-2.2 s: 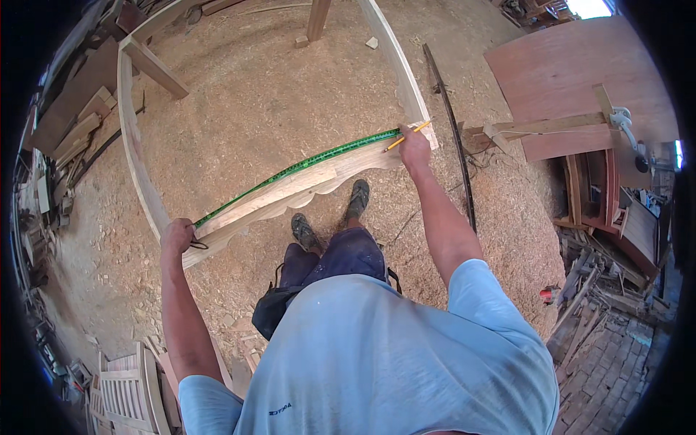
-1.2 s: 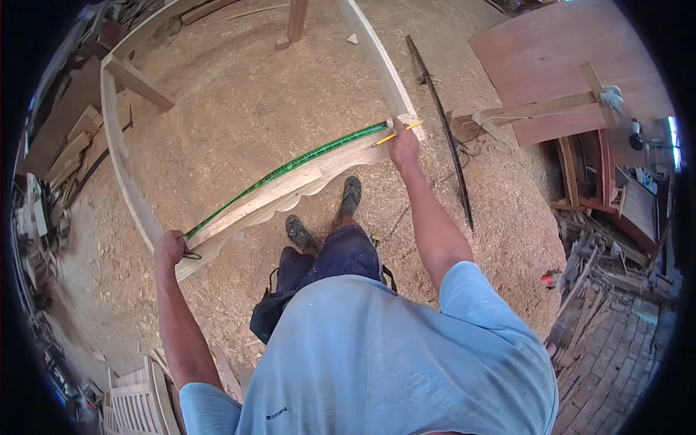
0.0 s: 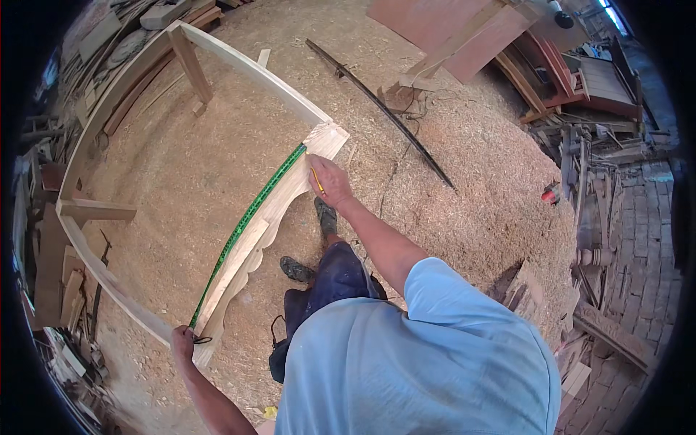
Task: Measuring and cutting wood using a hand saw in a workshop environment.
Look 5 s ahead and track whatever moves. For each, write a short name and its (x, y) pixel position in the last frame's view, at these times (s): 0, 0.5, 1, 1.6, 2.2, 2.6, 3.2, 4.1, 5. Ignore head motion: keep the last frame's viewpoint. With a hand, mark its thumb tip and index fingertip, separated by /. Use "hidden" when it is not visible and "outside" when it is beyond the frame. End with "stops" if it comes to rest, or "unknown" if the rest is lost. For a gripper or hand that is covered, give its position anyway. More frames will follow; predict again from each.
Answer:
green tape measure with black case: (237, 232) (237, 229) (233, 231) (231, 233) (232, 238) (224, 250) (225, 247) stops
yellow pencil: (316, 177) (314, 181) (312, 179) (315, 182) (291, 168) (258, 172) (270, 153) (289, 159) (296, 153)
left hand: (189, 332)/(192, 336) (188, 332)/(192, 334) (187, 331)/(191, 333) (188, 332)/(192, 333) (199, 323)/(198, 325) (200, 322)/(199, 323) (202, 324)/(201, 328) (193, 328)/(196, 332) (193, 327)/(195, 330)
right hand: (311, 173)/(309, 157) (309, 170)/(308, 153) (309, 172)/(308, 153) (313, 171)/(311, 153) (287, 176)/(282, 159) (259, 182)/(249, 171) (272, 161)/(270, 158) (282, 168)/(284, 165) (293, 162)/(293, 160)

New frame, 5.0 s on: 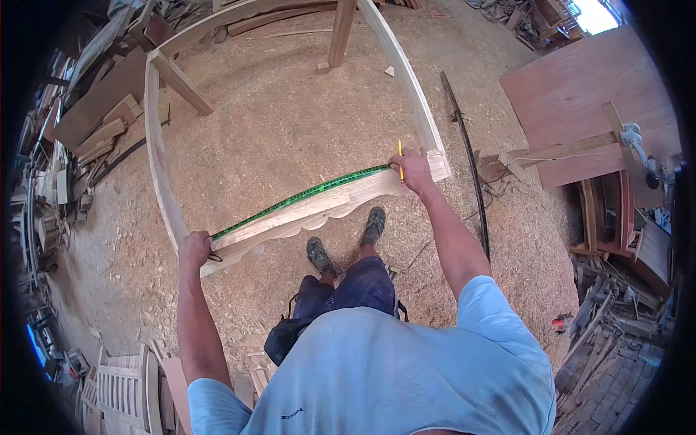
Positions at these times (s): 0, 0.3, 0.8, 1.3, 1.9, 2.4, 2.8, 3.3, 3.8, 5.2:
green tape measure with black case: (294, 198) (295, 197) (306, 195) (305, 196) (310, 194) (339, 181) stops
yellow pencil: (400, 160) (408, 159) (425, 157) (423, 159) (425, 156) stops
left hand: (207, 239)/(207, 243) (206, 240)/(205, 244) (204, 241)/(204, 245) (205, 240)/(204, 245) (215, 233)/(215, 226) (283, 199)/(275, 200) (286, 203)/(275, 207) stops
right hand: (393, 165)/(394, 164) (400, 165)/(399, 159) (419, 162)/(415, 154) (417, 162)/(414, 158) (420, 160)/(419, 158) stops

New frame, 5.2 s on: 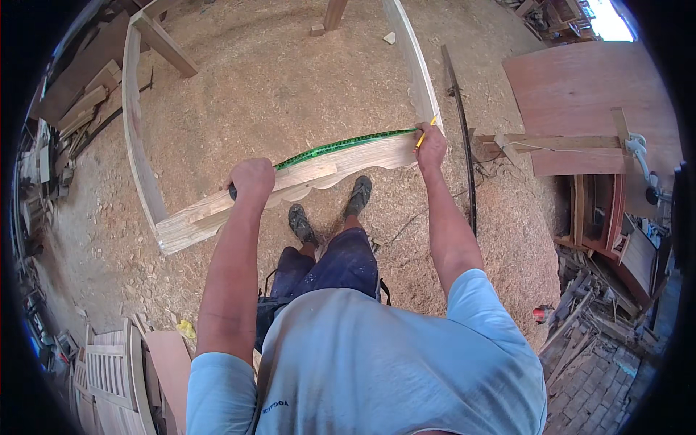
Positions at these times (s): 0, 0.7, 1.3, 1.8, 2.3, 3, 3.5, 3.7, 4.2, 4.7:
yellow pencil: (425, 133) (424, 131) (431, 155) (425, 165) (419, 167) (420, 168) (420, 168) (419, 168) (434, 154) (419, 133)
left hand: (269, 171)/(256, 176) (267, 170)/(259, 173) (263, 172)/(251, 178) (253, 175)/(240, 182) (250, 176)/(238, 184) (251, 176)/(238, 184) (252, 176)/(239, 184) (252, 176)/(239, 184) (252, 176)/(239, 183) (258, 174)/(246, 182)
right hand: (419, 131)/(417, 126) (419, 132)/(417, 124) (426, 143)/(427, 131) (419, 155)/(418, 145) (412, 158)/(412, 144) (412, 158)/(411, 144) (411, 158)/(410, 144) (411, 158)/(410, 144) (424, 152)/(422, 137) (414, 136)/(413, 125)

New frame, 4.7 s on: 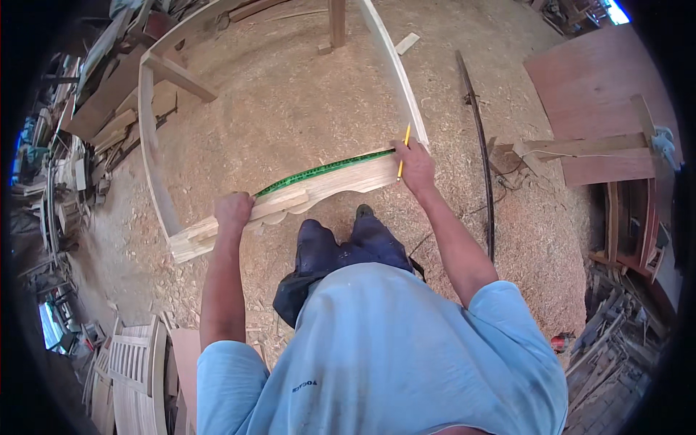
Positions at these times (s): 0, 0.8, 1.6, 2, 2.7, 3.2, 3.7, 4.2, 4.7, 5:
green tape measure with black case: (311, 172) (311, 172) (309, 173) (309, 172) (314, 172) (317, 171) (318, 169) (319, 168) (290, 186) (259, 255)
yellow pencil: (403, 151) (410, 148) (413, 145) (413, 146) (410, 151) (404, 154) (400, 150) (396, 151) (353, 173) (307, 206)
left hand: (250, 198)/(243, 204) (256, 198)/(250, 202) (254, 200)/(251, 201) (258, 197)/(250, 201) (254, 199)/(247, 205) (249, 198)/(242, 206) (247, 200)/(237, 207) (246, 200)/(236, 207) (274, 198)/(263, 179) (276, 257)/(258, 241)
right hand: (397, 155)/(396, 143) (403, 151)/(403, 146) (405, 151)/(406, 145) (405, 150)/(405, 144) (400, 153)/(401, 140) (397, 154)/(397, 141) (393, 153)/(396, 144) (392, 154)/(396, 147) (342, 178)/(343, 163) (297, 221)/(285, 194)

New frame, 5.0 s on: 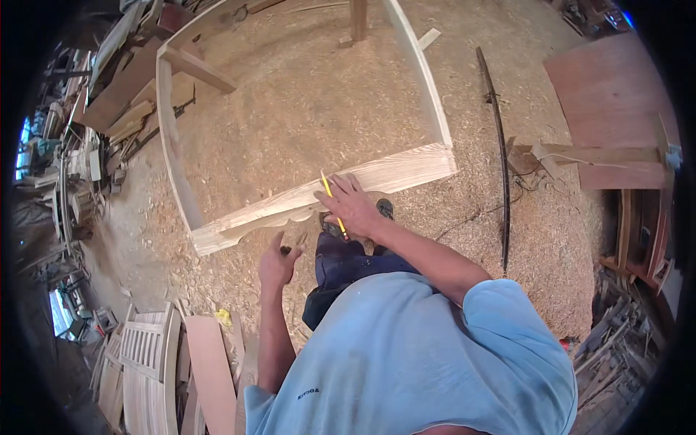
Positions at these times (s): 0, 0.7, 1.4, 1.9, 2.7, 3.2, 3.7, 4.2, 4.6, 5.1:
green tape measure with black case: (286, 251) (290, 332) (371, 397) outside (462, 403) outside stops
yellow pencil: (334, 204) (332, 183) (261, 329) (300, 412) (340, 426) (329, 431) (288, 419) (274, 402) (282, 416) (274, 425)
long wooden board with scalloped edge: (318, 198) (305, 185) (276, 331) (324, 407) (357, 417) (356, 420) (340, 425) (338, 419) (333, 431) (338, 424)
thin wooden strip: (277, 214) (267, 207) (276, 366) (337, 425) outside outside outside stops
left hand: (301, 252)/(283, 236) (293, 301)/(291, 299) (373, 386)/(374, 378) outside (465, 397)/(477, 392) outside (380, 431)/(382, 423) (380, 432)/(389, 427) outside (327, 431)/(323, 434)
right hand: (324, 218)/(313, 192) (328, 193)/(315, 178) (281, 326)/(256, 338) (308, 407)/(304, 419) (345, 422)/(345, 431) (336, 429)/(336, 433) (293, 419)/(284, 424) (283, 406)/(272, 403) (286, 415)/(275, 422) (277, 428)/(276, 426)

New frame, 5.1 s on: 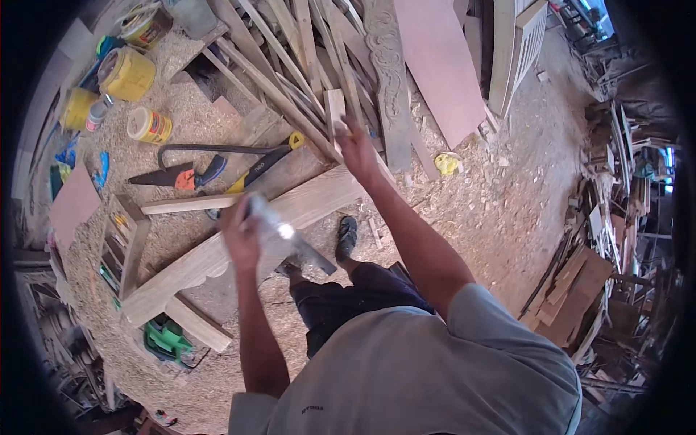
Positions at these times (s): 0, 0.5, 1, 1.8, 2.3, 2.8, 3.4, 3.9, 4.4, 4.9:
yellow pencil: (346, 133) (401, 237) (386, 226) (336, 199) (419, 233) (643, 350) hidden hidden hidden hidden
long wooden board with scalloped edge: (237, 241) (237, 241) (237, 241) (237, 241) (237, 241) (237, 241) (225, 250) (255, 237) (233, 239) (201, 243)
thin wooden strip: (194, 203) (194, 203) (194, 203) (194, 203) (194, 203) (194, 203) (194, 203) (194, 203) (194, 203) (166, 186)
metal try square: (285, 231) (321, 210) (324, 209) (327, 210) (316, 207) (148, 221) (153, 209) stops
left hand: (247, 222)/(242, 200) (295, 193)/(297, 172) (300, 190)/(295, 175) (307, 191)/(298, 175) (286, 192)/(280, 177) (159, 243)/(152, 253) (219, 277)/(196, 240) (276, 240)/(248, 213) (252, 242)/(228, 217) (179, 193)/(170, 174)
right hand: (337, 134)/(337, 124) (398, 228)/(393, 229) (381, 229)/(376, 223) (343, 214)/(339, 199) (413, 236)/(396, 218) (603, 326)/(639, 321) unknown

